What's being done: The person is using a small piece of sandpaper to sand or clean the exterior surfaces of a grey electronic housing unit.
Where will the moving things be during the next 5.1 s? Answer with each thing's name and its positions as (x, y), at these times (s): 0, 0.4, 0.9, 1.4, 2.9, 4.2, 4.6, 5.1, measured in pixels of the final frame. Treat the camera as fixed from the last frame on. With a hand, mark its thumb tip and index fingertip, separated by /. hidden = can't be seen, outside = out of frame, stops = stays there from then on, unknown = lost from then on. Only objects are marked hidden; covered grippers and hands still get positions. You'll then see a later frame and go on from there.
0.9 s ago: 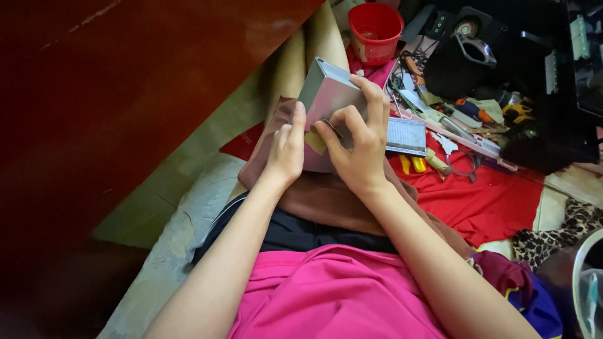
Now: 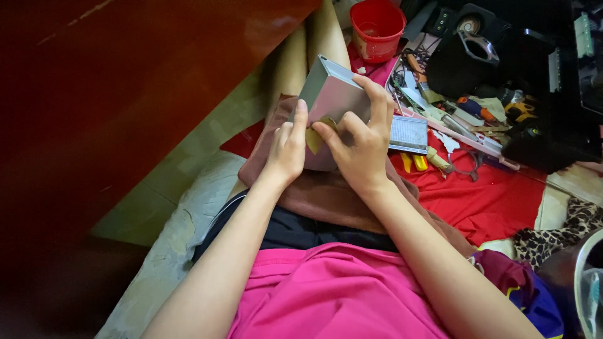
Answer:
small yellow-brown sandpaper piece: (319, 135) (328, 124) (341, 122) (343, 103) (341, 130) (326, 128) (329, 136) (351, 122)
left hand: (303, 127)/(300, 100) (300, 104)/(313, 142) (304, 106)/(315, 143) (303, 108)/(314, 143) (306, 109)/(317, 140) (309, 123)/(315, 123) (306, 112)/(315, 134) (306, 110)/(316, 127)
right hand: (311, 116)/(343, 134) (329, 108)/(347, 133) (349, 105)/(355, 130) (350, 87)/(358, 120) (341, 115)/(354, 138) (315, 126)/(345, 151) (324, 136)/(340, 165) (346, 122)/(346, 153)

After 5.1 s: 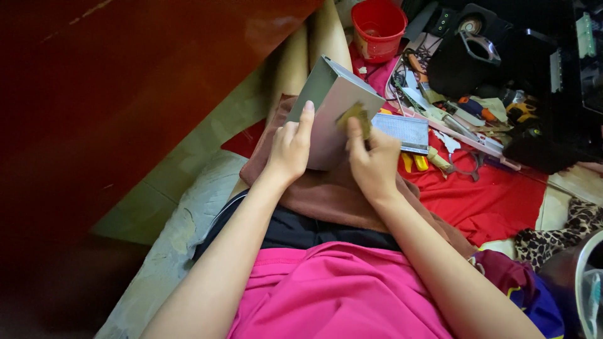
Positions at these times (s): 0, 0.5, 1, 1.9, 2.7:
small yellow-brown sandpaper piece: (354, 120) (364, 101) (345, 121) (361, 121) (378, 104)
left hand: (309, 107)/(319, 125) (310, 105)/(320, 140) (309, 105)/(319, 143) (308, 103)/(318, 137) (309, 106)/(319, 137)
right hand: (349, 119)/(349, 150) (357, 104)/(364, 137) (337, 124)/(360, 152) (359, 124)/(374, 151) (365, 114)/(387, 140)

